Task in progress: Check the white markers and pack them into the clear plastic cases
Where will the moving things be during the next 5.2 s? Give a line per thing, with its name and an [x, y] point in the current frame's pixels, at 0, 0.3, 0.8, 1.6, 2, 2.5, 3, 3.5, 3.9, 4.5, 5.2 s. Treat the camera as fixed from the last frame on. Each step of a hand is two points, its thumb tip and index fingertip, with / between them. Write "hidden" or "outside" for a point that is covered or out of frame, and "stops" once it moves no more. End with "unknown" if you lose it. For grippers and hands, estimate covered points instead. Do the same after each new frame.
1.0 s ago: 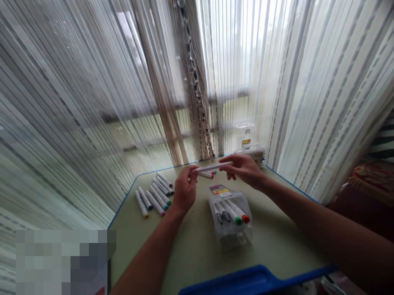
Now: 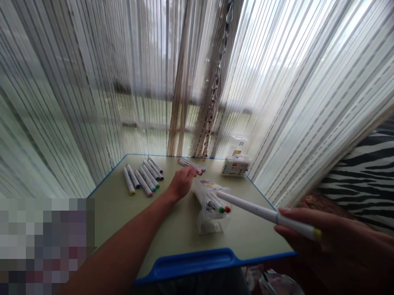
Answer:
white marker with yellow ends: [262, 212] [232, 213] [212, 205] [207, 201] stops
left hand: [195, 168]/[198, 175] [196, 169]/[200, 175] [197, 170]/[201, 176] [198, 170]/[201, 175] [198, 171]/[201, 177] [197, 171]/[201, 177] [197, 171]/[200, 177] [197, 172]/[197, 177] [198, 174]/[196, 178] [192, 174]/[196, 173] [189, 175]/[196, 171]
right hand: [279, 231]/[278, 218] [246, 228]/[239, 215] [216, 213]/[212, 205] [213, 211]/[207, 198] [217, 210]/[208, 202] [217, 212]/[209, 201] [227, 154]/[223, 155] [218, 168]/[215, 166] [217, 169]/[214, 167] [213, 173]/[211, 173] [209, 176]/[208, 176]

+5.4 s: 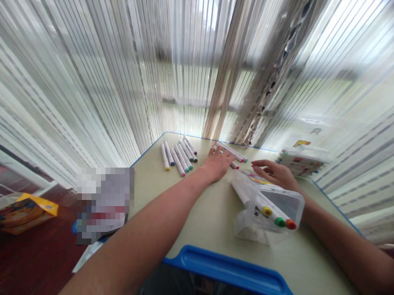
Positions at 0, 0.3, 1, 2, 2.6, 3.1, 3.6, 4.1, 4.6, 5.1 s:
white marker with red ends: [228, 161] [222, 161] [252, 155] stops
left hand: [227, 160]/[234, 161] [230, 160]/[231, 161] [246, 159]/[257, 152] [241, 154]/[242, 150] [246, 154]/[242, 157] [243, 150]/[242, 155] [243, 153]/[242, 154] [245, 155]/[244, 154] [250, 160]/[245, 156] [241, 154]/[244, 153]
right hand: [254, 168]/[251, 167] [255, 168]/[253, 166] [267, 158]/[265, 155] [273, 156]/[269, 153] [272, 157]/[266, 161] [273, 157]/[267, 156] [271, 159]/[266, 156] [272, 158]/[267, 158] [271, 160]/[266, 156] [269, 161]/[265, 157]

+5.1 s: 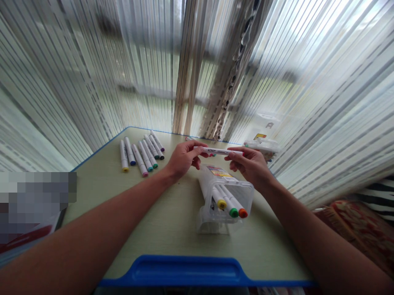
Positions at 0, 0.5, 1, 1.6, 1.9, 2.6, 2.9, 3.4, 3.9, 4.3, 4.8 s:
left hand: [205, 150]/[208, 148] [210, 152]/[208, 151] [202, 145]/[207, 149] [212, 154]/[209, 150] [207, 151]/[209, 149] [211, 153]/[209, 151] [211, 154]/[210, 148] [206, 148]/[209, 148] [210, 153]/[210, 150] [206, 150]/[209, 148] [207, 151]/[209, 148]

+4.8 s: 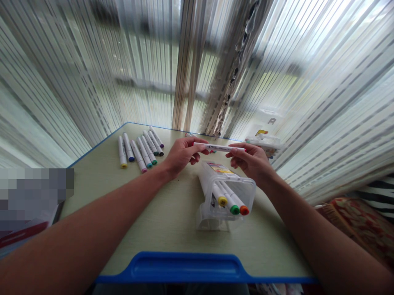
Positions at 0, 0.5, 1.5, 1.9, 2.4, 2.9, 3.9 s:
left hand: [207, 147]/[209, 144] [213, 151]/[212, 144] [207, 143]/[209, 146] [202, 140]/[208, 145] [208, 148]/[208, 145] stops

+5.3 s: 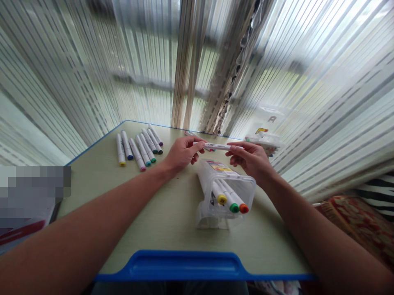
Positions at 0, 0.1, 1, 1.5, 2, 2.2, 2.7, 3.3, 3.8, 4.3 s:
left hand: [205, 145]/[207, 147] [206, 145]/[207, 146] [201, 141]/[205, 142] [209, 147]/[208, 147] [200, 138]/[205, 141] [206, 142]/[207, 145] [208, 142]/[207, 147] [205, 145]/[207, 149] [199, 138]/[205, 141] [198, 137]/[205, 144]
right hand: [231, 148]/[228, 146] [232, 148]/[228, 146] [237, 143]/[230, 143] [231, 148]/[230, 147] [240, 142]/[232, 141] [235, 143]/[230, 144] [235, 144]/[229, 145] [233, 146]/[230, 147] [238, 142]/[230, 142] [240, 139]/[231, 142]

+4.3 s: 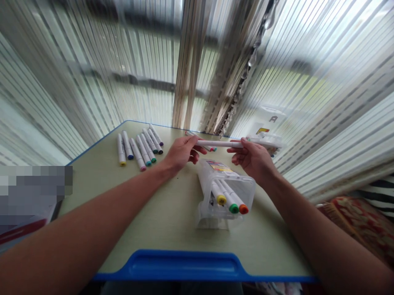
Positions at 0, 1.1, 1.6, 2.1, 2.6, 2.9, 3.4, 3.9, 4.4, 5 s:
left hand: [198, 138]/[205, 144] [202, 142]/[207, 144] [204, 143]/[207, 144] [198, 140]/[205, 142] [211, 148]/[208, 149] [205, 142]/[207, 147] [203, 142]/[206, 145] [203, 142]/[206, 145] [200, 138]/[205, 144] [206, 146]/[207, 146]
right hand: [240, 139]/[231, 143] [236, 143]/[230, 144] [235, 144]/[230, 144] [239, 143]/[231, 142] [229, 150]/[228, 148] [234, 144]/[229, 145] [235, 143]/[230, 145] [235, 144]/[230, 145] [236, 142]/[230, 144] [232, 147]/[229, 146]

